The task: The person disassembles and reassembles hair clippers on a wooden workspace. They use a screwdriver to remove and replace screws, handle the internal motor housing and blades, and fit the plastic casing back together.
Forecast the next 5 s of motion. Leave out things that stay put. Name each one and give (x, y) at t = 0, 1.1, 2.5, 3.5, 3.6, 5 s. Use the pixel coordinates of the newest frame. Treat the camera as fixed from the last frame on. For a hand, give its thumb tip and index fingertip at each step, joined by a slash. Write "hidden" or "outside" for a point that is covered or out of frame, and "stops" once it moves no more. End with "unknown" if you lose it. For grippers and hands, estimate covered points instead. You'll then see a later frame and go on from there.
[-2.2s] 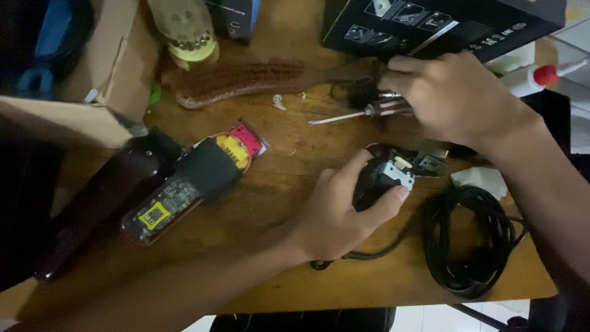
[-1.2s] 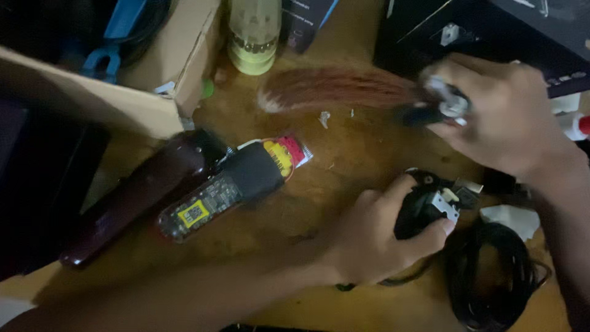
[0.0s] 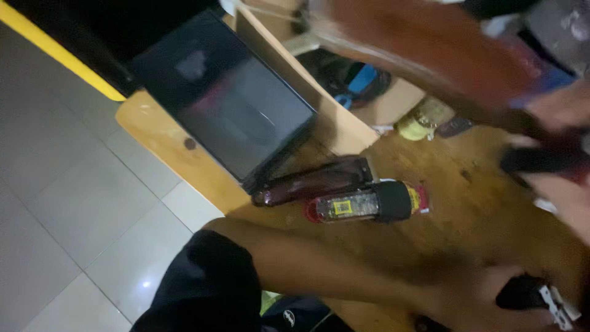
black corded hair clipper body: (524, 295) (537, 304) (525, 290) (522, 219) (480, 215) outside
brown wooden brush: (433, 60) (308, 33) (334, 16) hidden hidden hidden
screwdriver with flag-pattern handle: (572, 157) (374, 83) (379, 107) stops
small yellow screwdriver: hidden hidden (380, 42) outside outside outside
small silver metal clipper plate: (556, 309) (565, 306) (553, 297) (578, 183) (579, 196) outside
left hand: (549, 319)/(533, 287) (549, 316)/(530, 283) (554, 321)/(536, 286) (526, 264)/(508, 241) (493, 270)/(478, 244) outside
right hand: (483, 169)/(492, 146) (354, 82)/(390, 67) (355, 45)/(373, 50) outside outside outside

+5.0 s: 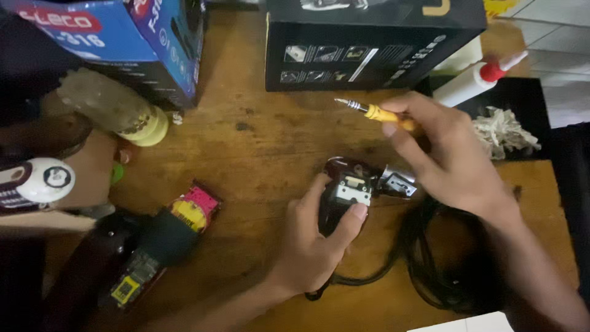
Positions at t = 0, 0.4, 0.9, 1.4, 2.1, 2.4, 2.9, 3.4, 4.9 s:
black corded hair clipper body: (336, 214) (336, 215) (338, 222) (346, 228) (335, 228) (339, 232) (341, 235) (342, 235) (353, 226)
small yellow screwdriver: (387, 116) (408, 122) (463, 117) (443, 123) (432, 120) (408, 132) (401, 121) (407, 127) (407, 127)
small silver metal clipper plate: (353, 194) (352, 197) (350, 202) (357, 204) (337, 201) (345, 206) (346, 209) (348, 211) (370, 196)
left hand: (362, 206)/(360, 196) (363, 210)/(360, 196) (362, 213)/(360, 199) (350, 221)/(360, 202) (322, 193)/(342, 204) (329, 203)/(348, 204) (332, 211)/(349, 201) (339, 209)/(351, 208) (346, 206)/(365, 194)
right hand: (386, 132)/(379, 117) (399, 133)/(402, 121) (450, 115)/(460, 103) (435, 126)/(444, 115) (422, 124)/(435, 118) (400, 141)/(415, 138) (382, 150)/(386, 136) (385, 152)/(386, 140) (366, 219)/(381, 192)

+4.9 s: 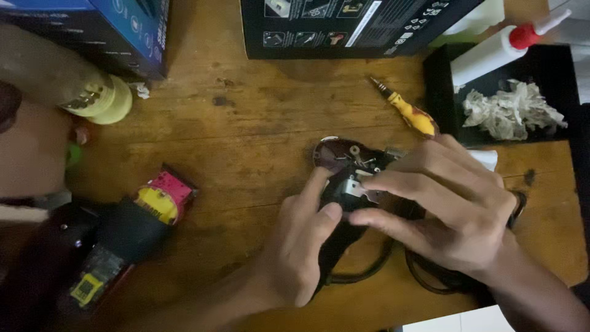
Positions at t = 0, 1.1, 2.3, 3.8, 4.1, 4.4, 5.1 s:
black corded hair clipper body: (339, 226) (338, 222) (327, 220) (321, 220) stops
small silver metal clipper plate: (360, 189) (346, 187) (459, 123) (403, 159) (400, 161) (397, 162) (390, 166)
left hand: (331, 203)/(354, 186) (328, 189)/(348, 184) (306, 178)/(333, 186) (294, 177)/(329, 183) (294, 180)/(332, 188) (297, 180)/(332, 193) (297, 179)/(330, 187)
right hand: (355, 216)/(373, 185) (348, 199)/(365, 175) (468, 121)/(476, 120) (374, 156)/(379, 148) (371, 160)/(376, 147) (369, 156)/(369, 141) (406, 159)/(412, 151)

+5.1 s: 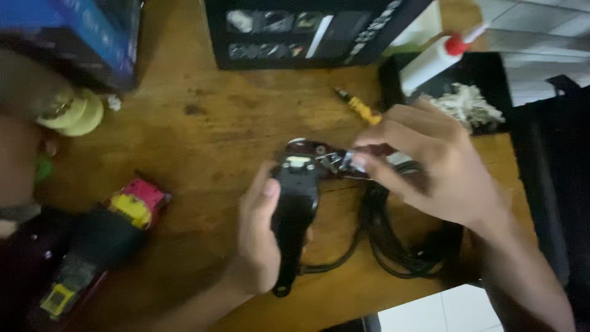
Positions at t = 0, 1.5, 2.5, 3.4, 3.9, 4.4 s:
black corded hair clipper body: (295, 217) (322, 210) (373, 160) (344, 165) (371, 173) (390, 202)
small silver metal clipper plate: (355, 162) (337, 158) stops
left hand: (270, 177)/(303, 185) (328, 178)/(332, 127) (366, 166)/(378, 124) (335, 174)/(321, 140) (388, 228)/(352, 153) (403, 253)/(374, 159)
right hand: (368, 154)/(372, 148) (432, 167)/(424, 122) (386, 184)/(406, 143) (348, 231)/(355, 148) (348, 240)/(357, 163) (359, 262)/(439, 155)

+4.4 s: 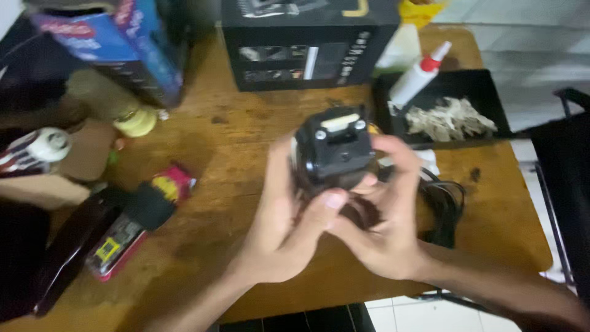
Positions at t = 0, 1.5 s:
black corded hair clipper body: (334, 166) (305, 173)
left hand: (336, 196)/(318, 134) (299, 157)/(306, 150)
right hand: (318, 217)/(372, 135) (472, 224)/(506, 192)

